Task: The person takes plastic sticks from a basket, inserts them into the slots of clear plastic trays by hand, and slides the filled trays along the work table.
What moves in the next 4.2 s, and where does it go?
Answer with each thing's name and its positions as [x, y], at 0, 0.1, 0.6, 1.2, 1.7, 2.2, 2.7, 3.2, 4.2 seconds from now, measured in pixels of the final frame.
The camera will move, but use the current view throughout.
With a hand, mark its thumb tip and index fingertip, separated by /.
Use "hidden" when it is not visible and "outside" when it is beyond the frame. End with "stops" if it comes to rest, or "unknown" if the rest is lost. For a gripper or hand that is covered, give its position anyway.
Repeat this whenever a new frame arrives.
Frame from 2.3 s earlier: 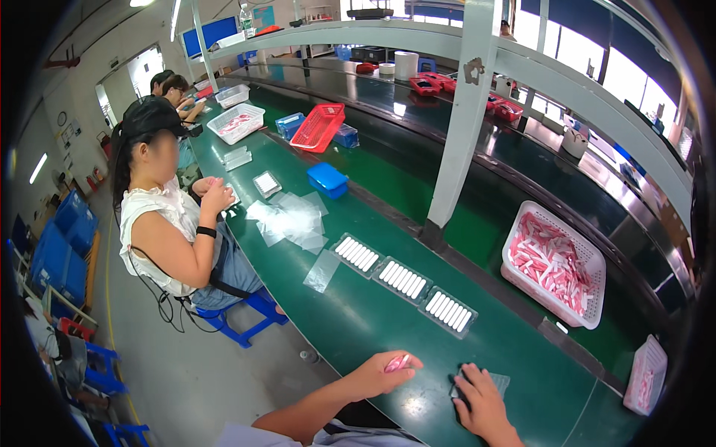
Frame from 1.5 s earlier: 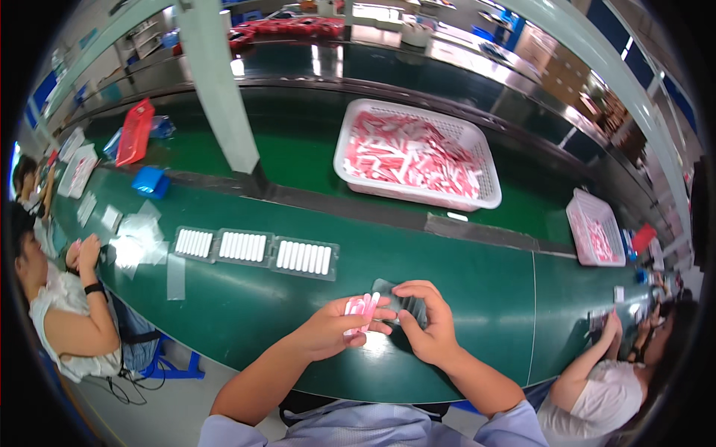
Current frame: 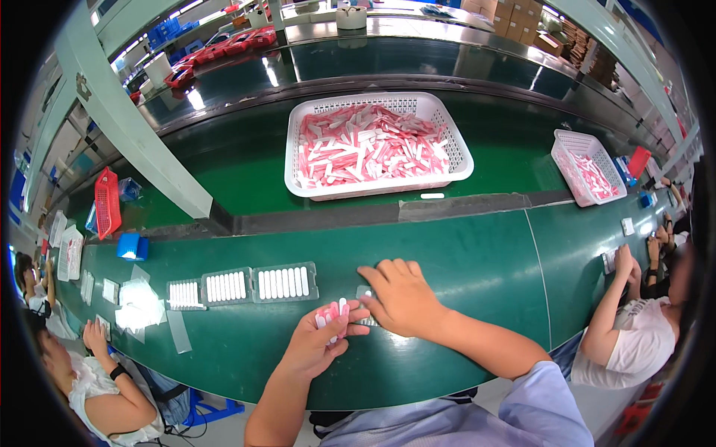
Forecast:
bunch of pink and white sticks: [332, 317] [332, 317] [337, 320] [333, 317] [350, 331] [355, 333] [338, 325] [338, 324] [346, 336]
left hand: [345, 316]/[354, 303] [343, 315]/[354, 303] [351, 320]/[361, 312] [347, 324]/[355, 304] [366, 338]/[377, 325] [369, 336]/[383, 328] [352, 326]/[364, 320] [349, 326]/[367, 311] [355, 338]/[375, 334]
right hand: [371, 302]/[366, 277] [375, 292]/[372, 265] [388, 307]/[392, 300] [394, 327]/[386, 311] [376, 327]/[371, 302] [377, 322]/[375, 315] [407, 281]/[401, 276] [387, 308]/[386, 301] [421, 262]/[413, 263]

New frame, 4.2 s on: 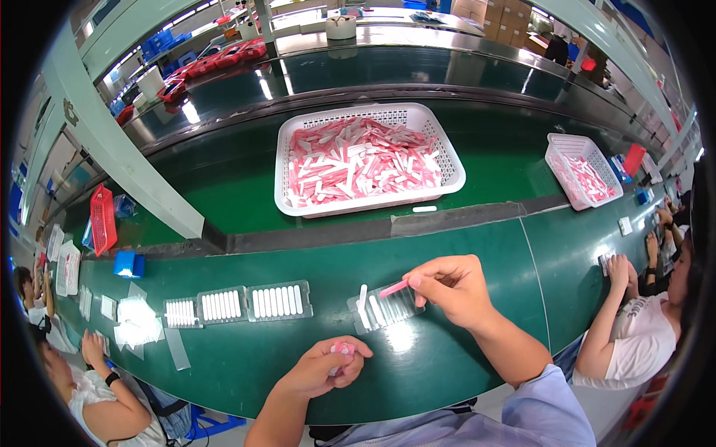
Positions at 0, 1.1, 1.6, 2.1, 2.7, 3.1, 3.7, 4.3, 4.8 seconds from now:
bunch of pink and white sticks: [341, 353] hidden [368, 351] [355, 352] [337, 353] [369, 376] [350, 382] [369, 377] [370, 375]
pink and white plastic stick: [394, 288] [403, 295] [403, 290] [399, 276] [424, 282] [401, 301] [386, 308] stops
left hand: [351, 355]/[371, 350] [385, 356]/[366, 325] [386, 351]/[367, 322] [377, 347]/[368, 322] [352, 346]/[359, 326] [379, 370]/[393, 360] [359, 376]/[374, 363] [386, 382]/[400, 373] [380, 377]/[397, 369]
right hand: [413, 280]/[405, 280] [431, 289]/[425, 289] [433, 284]/[426, 285] [421, 269]/[415, 272] [451, 275]/[446, 285] [410, 295]/[407, 296] [385, 305]/[383, 290] [388, 373]/[379, 366] [404, 351]/[404, 347]

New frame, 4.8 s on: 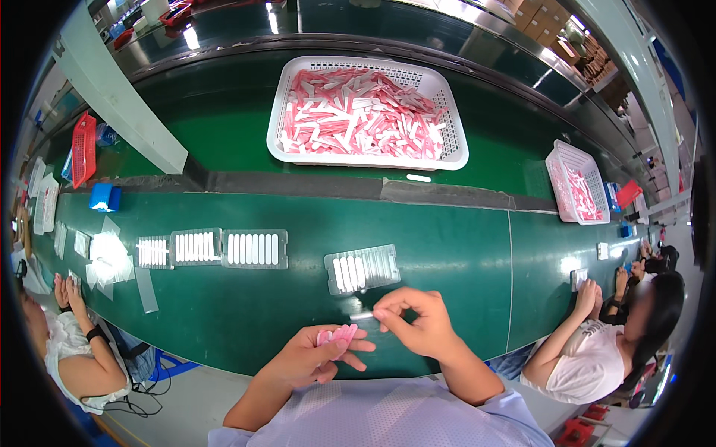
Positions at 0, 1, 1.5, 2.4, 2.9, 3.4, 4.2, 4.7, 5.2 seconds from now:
bunch of pink and white sticks: [337, 336] [343, 346] [339, 357] [344, 358] [333, 351] [329, 347] [308, 345] [333, 344] [322, 350]
left hand: [346, 341]/[362, 334] [355, 351]/[367, 350] [355, 361]/[370, 360] [354, 365]/[370, 355] [343, 356]/[357, 347] [340, 353]/[354, 344] [320, 351]/[333, 339] [343, 347]/[357, 344] [334, 346]/[350, 345]

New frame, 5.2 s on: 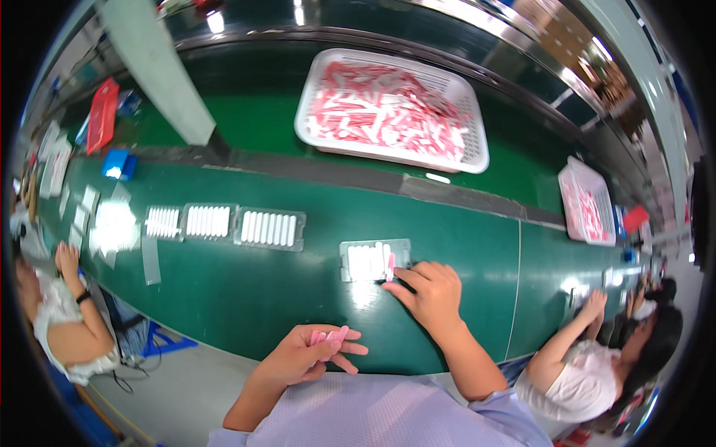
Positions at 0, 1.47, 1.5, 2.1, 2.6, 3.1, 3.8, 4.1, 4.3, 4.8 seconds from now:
bunch of pink and white sticks: [328, 337] [339, 338] [338, 338] [338, 346] [343, 346] [325, 341] [311, 345] [302, 341] [302, 343] [324, 258]
pink and white plastic stick: hidden hidden hidden hidden hidden [457, 271] [473, 265] [413, 262] [396, 252] hidden
left hand: [341, 334]/[356, 335] [346, 339]/[365, 341] [345, 338]/[364, 340] [345, 347]/[364, 347] [356, 348]/[371, 350] [342, 349]/[355, 350] [319, 352]/[335, 347] [308, 347]/[310, 353] [315, 350]/[320, 352] [348, 288]/[337, 231]
right hand: [393, 284]/[403, 277] [415, 267]/[415, 258] [410, 270]/[412, 262] [376, 305]/[405, 257] [384, 322]/[392, 286] [470, 277]/[467, 286] [487, 271]/[485, 271] [415, 277]/[417, 273] [397, 280]/[401, 270] [388, 292]/[388, 258]

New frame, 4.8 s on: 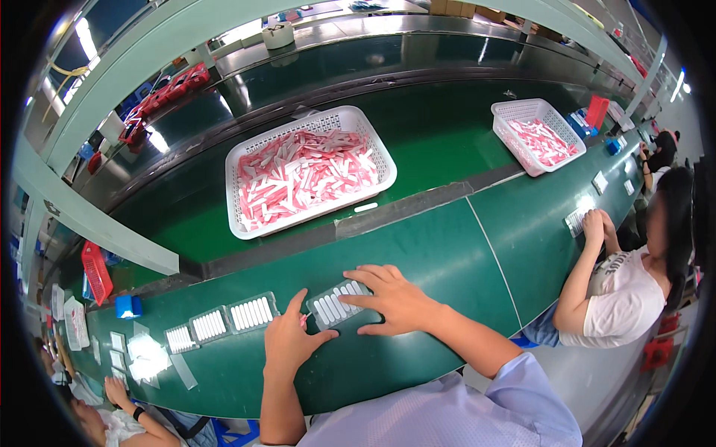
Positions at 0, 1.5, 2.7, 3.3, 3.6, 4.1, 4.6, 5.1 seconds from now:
clear plastic slotted tray: [340, 304] [349, 331] [346, 340] [342, 344] [342, 337] [342, 332] [345, 316] [347, 313]
bunch of pink and white sticks: [304, 320] hidden [292, 326] [289, 329] [284, 328] [279, 322] [297, 317] [316, 312]
left hand: [336, 334]/[305, 294] [338, 352]/[325, 307] [321, 319]/[306, 294] [315, 322]/[305, 300] [310, 324]/[296, 300] [307, 321]/[293, 297] [325, 334]/[313, 306] [335, 338]/[328, 293]
right hand: [365, 325]/[350, 298] [364, 324]/[339, 305] [371, 362]/[332, 346] [369, 366]/[328, 349] [362, 359]/[325, 330] [356, 334]/[326, 312] [371, 303]/[359, 275] [370, 298]/[362, 272]

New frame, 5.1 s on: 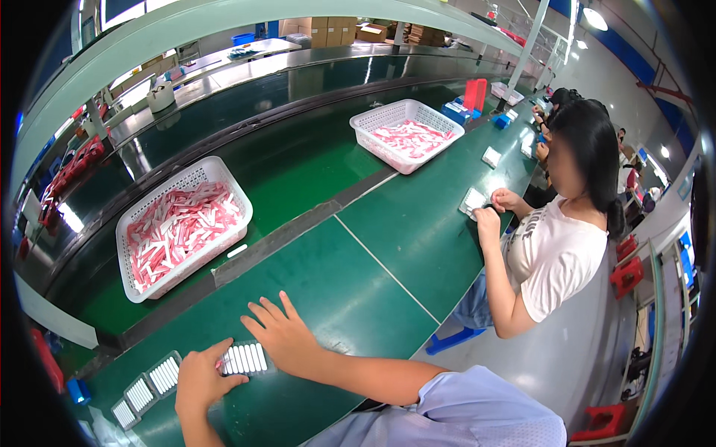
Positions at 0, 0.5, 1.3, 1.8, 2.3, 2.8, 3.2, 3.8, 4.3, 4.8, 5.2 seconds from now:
clear plastic slotted tray: [243, 359] [200, 346] [200, 346] [200, 346] [200, 346] [200, 346] [200, 346] [200, 346] [200, 346] [192, 350] [201, 351]
clear tray filled with sticks: [166, 374] [166, 374] [167, 380] [228, 420] [246, 420] [234, 421] [234, 420] [242, 422] [178, 412] [152, 408] [152, 408]
bunch of pink and white sticks: [219, 364] [140, 382] [154, 386] [212, 431] [199, 418] [204, 410] [200, 418] [217, 433] [207, 436] outside outside
left hand: [247, 386]/[225, 344] [173, 393]/[139, 358] [181, 402]/[154, 371] [243, 437]/[211, 407] [244, 423]/[205, 396] [228, 403]/[217, 391] [220, 406]/[211, 397] [245, 426]/[223, 413] [216, 421]/[201, 418] outside outside
right hand: [267, 340]/[248, 316] [269, 346]/[243, 319] [272, 359]/[245, 345] [262, 387]/[228, 367] [281, 429]/[240, 417] [270, 425]/[238, 425] [271, 423]/[241, 433] [287, 408]/[238, 405] [205, 380]/[178, 380] [212, 396]/[173, 364] [203, 379]/[171, 354]

